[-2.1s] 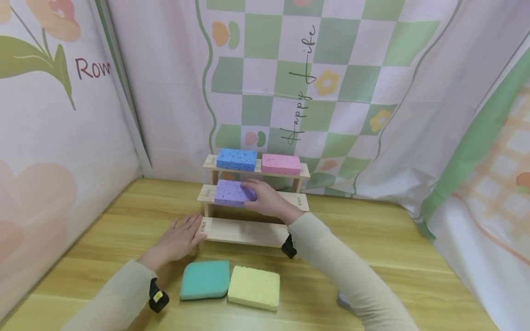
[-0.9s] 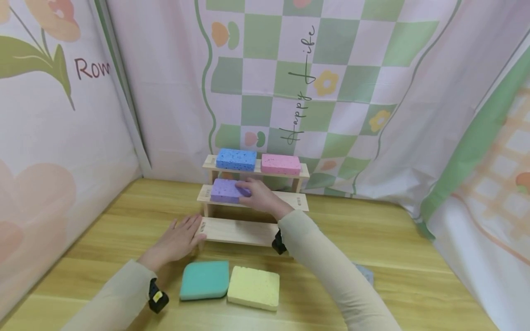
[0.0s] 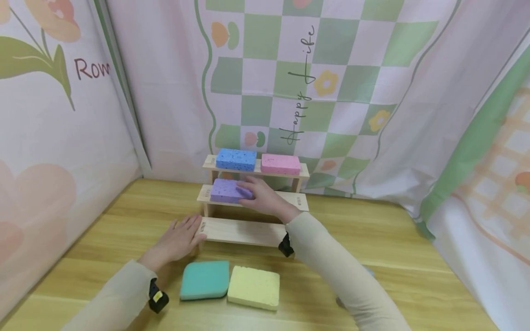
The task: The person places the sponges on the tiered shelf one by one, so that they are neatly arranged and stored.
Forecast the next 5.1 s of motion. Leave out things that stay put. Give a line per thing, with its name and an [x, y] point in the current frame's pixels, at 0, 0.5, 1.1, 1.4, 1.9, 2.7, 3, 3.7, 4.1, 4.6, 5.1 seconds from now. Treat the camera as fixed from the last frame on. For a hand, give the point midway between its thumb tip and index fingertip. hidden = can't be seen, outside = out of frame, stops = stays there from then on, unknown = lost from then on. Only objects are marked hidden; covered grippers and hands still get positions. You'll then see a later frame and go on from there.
gray sponge: [358, 288] [358, 288] [358, 288] [358, 288] [358, 288] [358, 288] [358, 288] [357, 291] [346, 288] [342, 285] [341, 283]
right hand: [249, 192] [256, 195] [276, 204] [289, 211] [316, 221] [347, 243] [356, 255] [360, 276] [358, 278] stops

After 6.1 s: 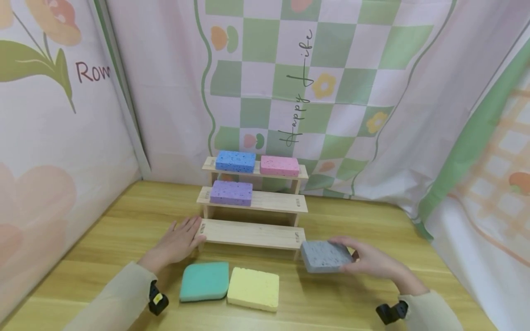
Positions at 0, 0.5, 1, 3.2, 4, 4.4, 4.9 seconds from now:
gray sponge: [326, 257] [320, 234] [308, 215] [279, 198] stops
right hand: [344, 253] [336, 233] [325, 214] [295, 198] [297, 197] [301, 194] [303, 202]

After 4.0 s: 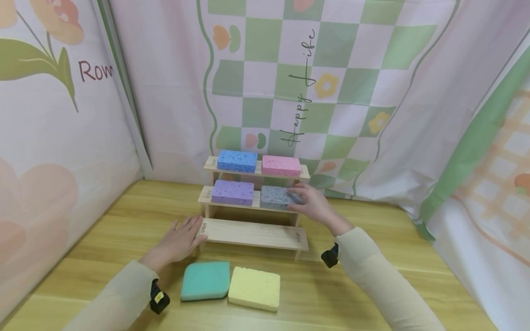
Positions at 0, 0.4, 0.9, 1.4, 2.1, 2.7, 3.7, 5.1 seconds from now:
yellow sponge: [254, 288] [254, 288] [254, 288] [254, 288] [254, 288] [254, 288] [255, 288] [260, 274]
right hand: [298, 197] [302, 194] [304, 202] [297, 221] [284, 255] [277, 281] [273, 294] [281, 278]

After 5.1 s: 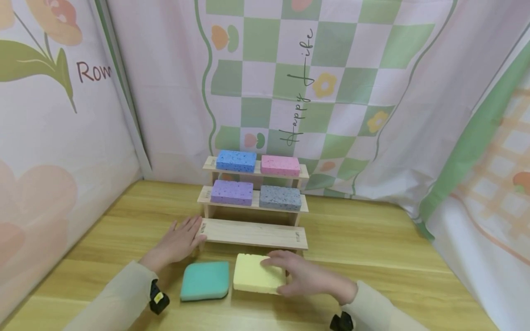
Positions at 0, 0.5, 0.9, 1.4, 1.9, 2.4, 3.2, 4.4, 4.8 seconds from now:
yellow sponge: [259, 274] [253, 256] [247, 243] [236, 232] [230, 230] stops
right hand: [280, 278] [275, 259] [268, 247] [255, 235] [249, 231] [249, 230] [250, 230] [242, 241] [231, 267]

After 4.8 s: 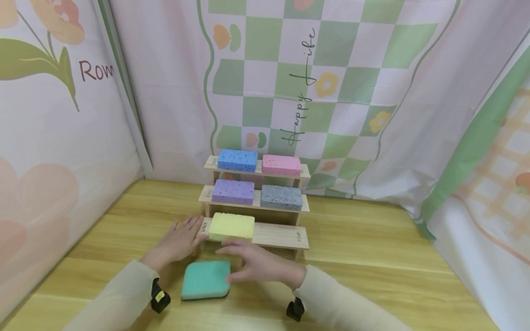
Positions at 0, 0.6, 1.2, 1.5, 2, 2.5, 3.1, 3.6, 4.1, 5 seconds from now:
teal sponge: [206, 279] [206, 279] [207, 279] [207, 280] [214, 283] [228, 275] [250, 251] [265, 236] [277, 231] [282, 231]
right hand: [232, 266] [224, 284] [225, 284] [226, 284] [233, 284] [248, 277] [269, 255] [284, 241] [294, 235] [300, 235]

